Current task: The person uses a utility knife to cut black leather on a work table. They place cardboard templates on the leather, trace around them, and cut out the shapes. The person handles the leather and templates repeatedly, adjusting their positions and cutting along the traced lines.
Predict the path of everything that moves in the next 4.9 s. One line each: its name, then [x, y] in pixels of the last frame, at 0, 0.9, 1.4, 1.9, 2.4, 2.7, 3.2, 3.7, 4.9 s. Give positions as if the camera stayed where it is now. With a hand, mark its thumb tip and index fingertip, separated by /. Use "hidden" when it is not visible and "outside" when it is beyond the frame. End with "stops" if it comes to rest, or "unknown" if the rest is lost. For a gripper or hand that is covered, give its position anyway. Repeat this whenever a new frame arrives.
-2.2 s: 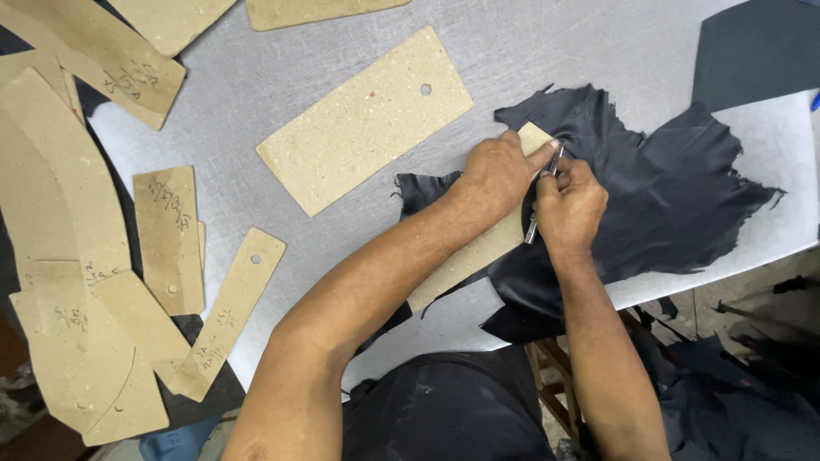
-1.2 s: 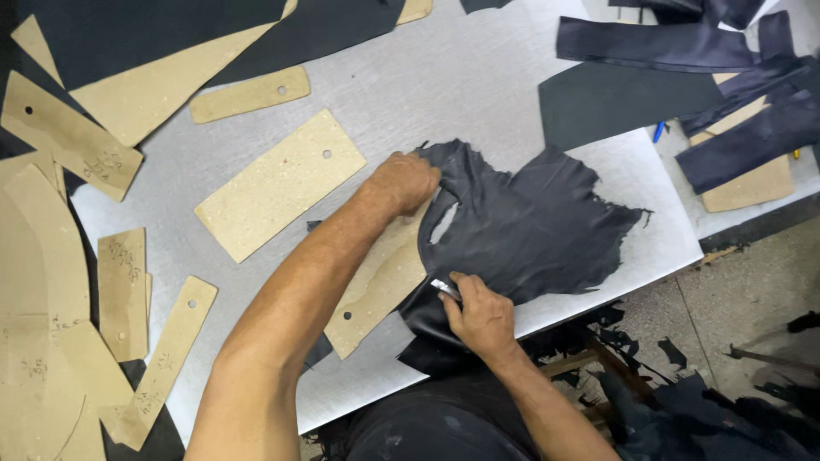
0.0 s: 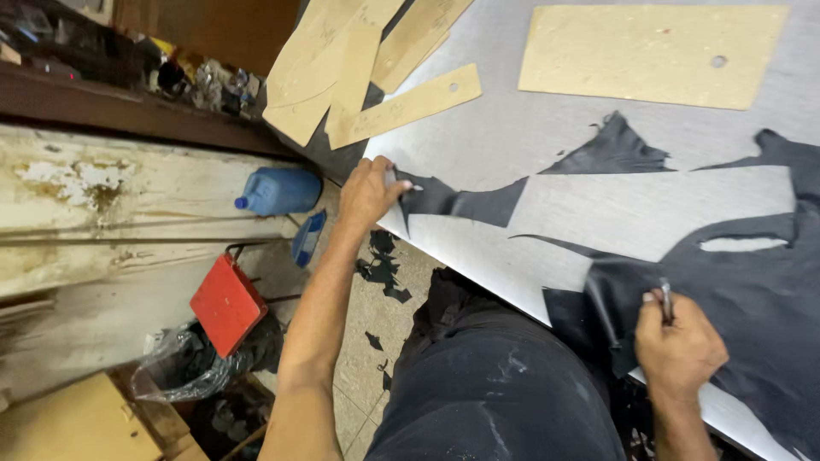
metal utility knife: [666, 302] [615, 312] [637, 345] [671, 302] [812, 241] [672, 307] [684, 313] [732, 353] [776, 269]
ragged black leather hide: [750, 295] [768, 304] [677, 268] [585, 216] [694, 58] [556, 206] [570, 211] [561, 202] [562, 206]
left hand: [404, 182]/[389, 166] [556, 304]/[554, 282] [508, 222]/[498, 216] [434, 168]/[441, 162] outside [391, 186]/[382, 162] [501, 231]/[499, 173] [660, 309]/[701, 253] [478, 262]/[514, 219]
right hand: [652, 293]/[659, 303] [604, 330]/[627, 322] [634, 346]/[649, 340] [650, 302]/[659, 314] outside [654, 288]/[658, 292] [663, 306]/[666, 312] [688, 326]/[687, 321] [783, 283]/[809, 278]

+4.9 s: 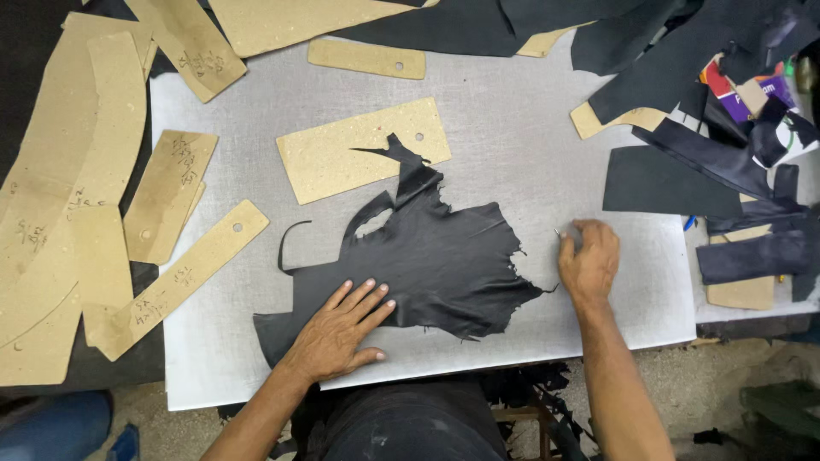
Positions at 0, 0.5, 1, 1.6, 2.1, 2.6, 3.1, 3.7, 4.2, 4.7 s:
metal utility knife: [564, 237] [593, 259] stops
curved cardboard template with a hole: [609, 119] [607, 142] [605, 166] [460, 266] [518, 167] [423, 258] [429, 256] [403, 223] [375, 292] [476, 247]
left hand: [390, 355]/[394, 300] [414, 340]/[397, 298] [358, 321]/[348, 303] [334, 314]/[331, 300] [302, 323]/[298, 310] [381, 296]/[371, 269] [370, 299]/[351, 252] [349, 258]/[335, 237] [434, 323]/[432, 310] [325, 314]/[324, 303]

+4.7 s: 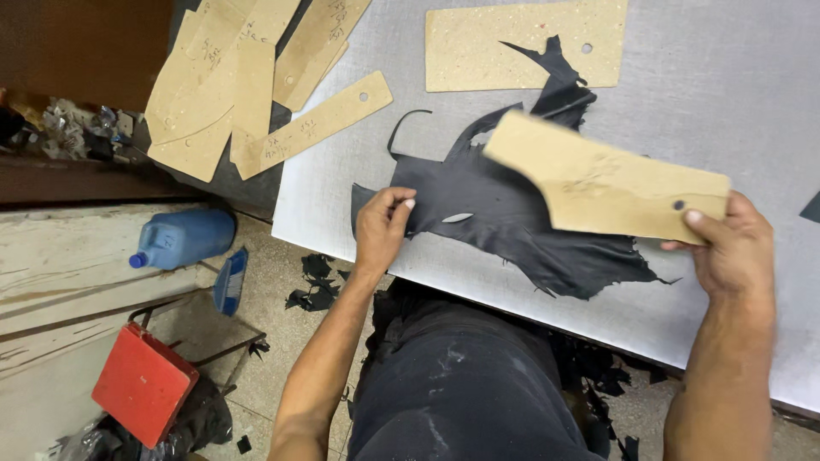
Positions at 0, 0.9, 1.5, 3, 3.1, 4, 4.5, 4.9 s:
curved cardboard template with a hole: [605, 183] [563, 183] [537, 176] [577, 172] [579, 175] [585, 175] [620, 180] [572, 172]
ragged black leather hide: [506, 211] [506, 211] [611, 235] [666, 227] [670, 232] [566, 226] stops
left hand: [412, 204]/[415, 194] [479, 198]/[477, 171] [608, 248]/[622, 197] [649, 242]/[661, 192] [656, 245]/[668, 193] [469, 199]/[473, 165] [533, 191]/[576, 164] [455, 174]/[461, 150]
right hand: [695, 208]/[694, 188] [678, 197]/[694, 183] [659, 191]/[682, 184] [705, 193]/[710, 206] [705, 198]/[709, 207] [642, 212]/[657, 199] [639, 208]/[647, 200] [637, 208]/[646, 201]

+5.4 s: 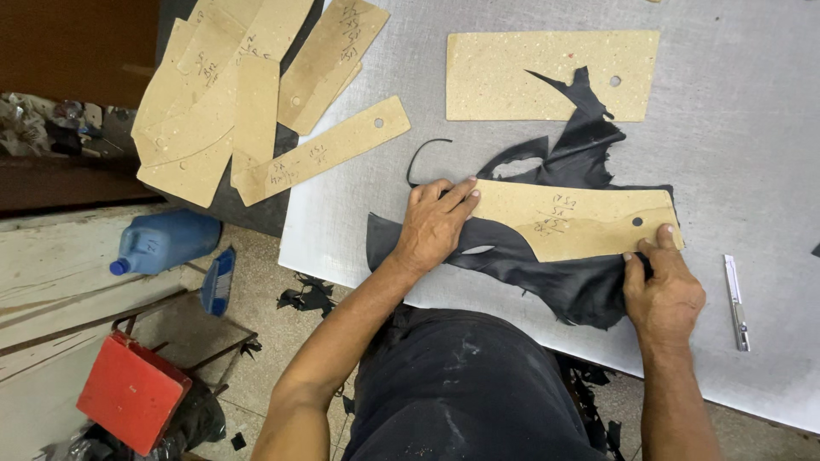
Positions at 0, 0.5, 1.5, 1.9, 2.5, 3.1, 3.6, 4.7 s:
metal utility knife: [735, 302] [735, 302] [706, 238] [695, 213] [489, 218] [496, 250] [551, 266] [578, 255]
curved cardboard template with a hole: [573, 219] [575, 218] [588, 230] [568, 234] [594, 229] [592, 245] [594, 233] [582, 217]
left hand: [466, 215]/[476, 198] [472, 223]/[479, 197] [548, 266]/[501, 205] [546, 268]/[528, 209] [578, 210]/[536, 194] [557, 212]/[571, 217] [545, 203]/[573, 211] [549, 229]/[597, 194]
right hand: [634, 256]/[646, 248] [676, 269]/[692, 256] [513, 202]/[499, 179] [730, 222]/[710, 209] [482, 224]/[486, 217] [501, 259]/[494, 244] [560, 269]/[552, 256] [618, 274]/[602, 254]

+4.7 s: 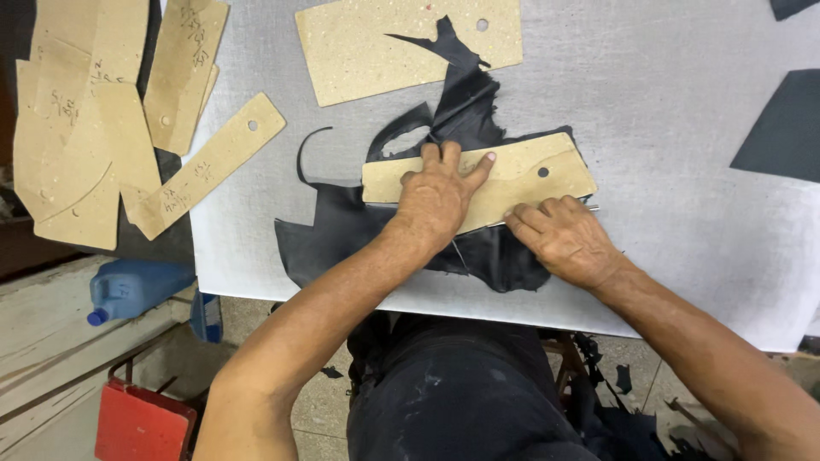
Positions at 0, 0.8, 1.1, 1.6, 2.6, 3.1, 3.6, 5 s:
metal utility knife: [502, 223] [571, 139] [604, 216] [599, 172] [624, 145] [680, 113] outside [600, 270]
curved cardboard template with a hole: [484, 183] [464, 177] [466, 185] [445, 96] [409, 98] [409, 98] [409, 98] [357, 122]
curved black leather panel: hidden outside outside outside [552, 181] [583, 156] [663, 183] hidden
curved black leather panel: hidden hidden hidden [516, 194] [640, 105] [613, 146] [706, 175] hidden
left hand: [454, 204]/[493, 156] [494, 191]/[544, 146] [495, 191]/[544, 145] [466, 139]/[456, 87] [543, 167]/[559, 140] [612, 194]/[617, 126] [568, 167]/[561, 159] [342, 147]/[311, 109]
right hand: [536, 234]/[517, 218] [582, 158]/[578, 141] [616, 222]/[610, 201] [608, 172]/[620, 174] [614, 150]/[616, 132] [652, 134]/[680, 130] [792, 177]/[802, 192] [578, 270]/[579, 261]

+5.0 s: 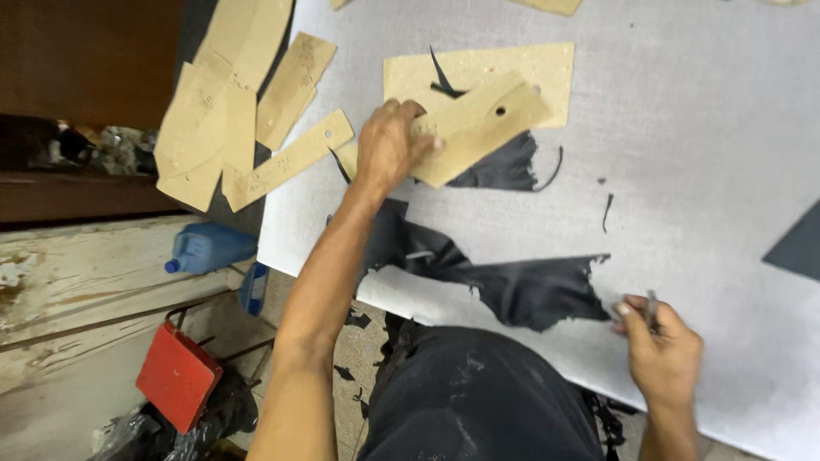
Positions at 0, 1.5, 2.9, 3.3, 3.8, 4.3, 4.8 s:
metal utility knife: [651, 311] [633, 298] [572, 385] [577, 388] outside hidden hidden
ragged black leather hide: [493, 282] [486, 264] [570, 293] hidden hidden hidden hidden
spiky black leather scrap: [502, 166] [502, 166] [573, 121] [562, 93] [503, 163] hidden hidden
left hand: [440, 147]/[423, 112] [368, 282]/[354, 278] [510, 166]/[487, 132] [553, 138]/[538, 132] [575, 182]/[570, 164] [567, 205]/[579, 153] [564, 354]/[584, 337]
right hand: [628, 306]/[631, 298] [595, 304]/[620, 316] [548, 377]/[548, 385] [566, 384]/[574, 383] outside outside [670, 385]/[689, 365]

